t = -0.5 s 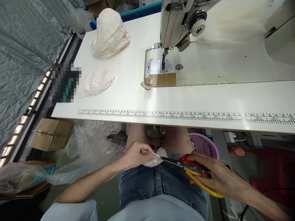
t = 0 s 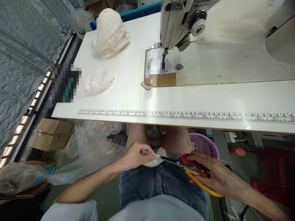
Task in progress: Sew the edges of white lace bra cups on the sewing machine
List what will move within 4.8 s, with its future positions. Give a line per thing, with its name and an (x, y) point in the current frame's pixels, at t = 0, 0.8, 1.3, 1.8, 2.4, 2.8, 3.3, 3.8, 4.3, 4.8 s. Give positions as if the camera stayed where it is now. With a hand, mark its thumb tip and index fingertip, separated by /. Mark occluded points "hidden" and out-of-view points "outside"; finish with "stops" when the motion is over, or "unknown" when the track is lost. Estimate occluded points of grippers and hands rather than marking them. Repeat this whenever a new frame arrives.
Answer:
right hand: (191, 171)/(182, 160) (193, 170)/(184, 159) (192, 171)/(183, 161) (191, 171)/(183, 160) (191, 171)/(183, 161) (189, 170)/(180, 158) (186, 171)/(178, 160) (186, 175)/(181, 163) (187, 173)/(181, 162) (186, 172)/(179, 161)

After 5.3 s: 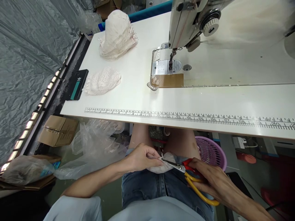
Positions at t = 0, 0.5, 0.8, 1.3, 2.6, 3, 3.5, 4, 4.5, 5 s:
red and yellow scissors: (188, 171) (187, 171) (188, 172) (187, 171) (191, 176) (191, 175) (189, 174) (194, 174) (179, 165) (175, 163)
white lace bra cup: (163, 165) (163, 166) (163, 164) (164, 166) (163, 167) (164, 167) (165, 168) (165, 167) (165, 171) (164, 172)
left hand: (166, 164)/(162, 166) (166, 166)/(160, 168) (164, 163)/(160, 166) (166, 165)/(161, 168) (164, 169)/(162, 167) (165, 169)/(163, 169) (166, 170)/(164, 169) (166, 169)/(164, 167) (165, 175)/(165, 168) (163, 175)/(164, 169)
right hand: (190, 179)/(186, 168) (191, 177)/(185, 166) (192, 178)/(187, 167) (190, 177)/(185, 167) (193, 181)/(189, 170) (194, 181)/(190, 171) (193, 180)/(189, 170) (189, 181)/(188, 166) (166, 171)/(173, 163) (164, 172)/(170, 163)

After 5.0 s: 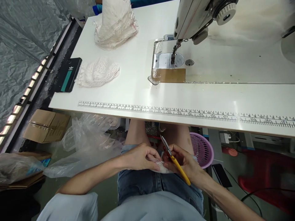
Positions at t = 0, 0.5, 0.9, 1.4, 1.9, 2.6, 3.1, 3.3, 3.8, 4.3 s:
red and yellow scissors: (174, 158) (174, 158) (173, 158) (174, 159) (190, 168) (188, 169) (187, 168) (187, 168) (186, 169) (185, 171)
left hand: (161, 170)/(161, 164) (162, 170)/(161, 165) (161, 172)/(162, 165) (163, 168)/(161, 164) (163, 167)/(161, 164) (163, 166)/(162, 166) stops
right hand: (163, 167)/(168, 158) (162, 165)/(168, 157) (161, 166)/(168, 157) (163, 165)/(169, 157) (186, 174)/(188, 163) (186, 174)/(185, 165) (184, 173)/(185, 164) (184, 173)/(185, 163) (182, 174)/(184, 164) (180, 176)/(184, 168)

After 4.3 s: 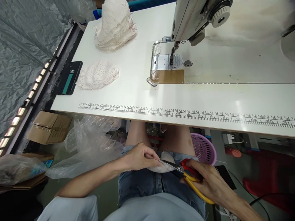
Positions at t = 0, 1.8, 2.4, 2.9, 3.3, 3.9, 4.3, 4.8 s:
red and yellow scissors: (186, 173) (187, 170) (228, 141) outside stops
left hand: (163, 165)/(162, 165) (164, 165)/(163, 165) (165, 162)/(164, 160) (168, 162)/(166, 160) (165, 168)/(164, 164) (164, 170)/(164, 167) (161, 171)/(162, 168) (160, 169)/(162, 168)

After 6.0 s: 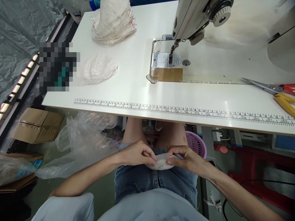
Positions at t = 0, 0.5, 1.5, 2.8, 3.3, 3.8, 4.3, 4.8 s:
white lace bra cup: (161, 162) (163, 163) (163, 162) (157, 159) (156, 156) (156, 157) (152, 156) (109, 130)
left hand: (159, 165)/(158, 164) (155, 169)/(158, 166) (154, 168)/(158, 161) (150, 166)/(151, 161) (156, 163)/(153, 161) (156, 161)/(154, 160) (153, 160)/(153, 159) (68, 142)/(110, 128)
right hand: (164, 162)/(166, 165) (168, 163)/(168, 164) (170, 159)/(172, 163) (161, 159)/(163, 162) (157, 159)/(159, 161) (157, 160)/(161, 162) (156, 158)/(159, 162) (96, 77)/(115, 93)

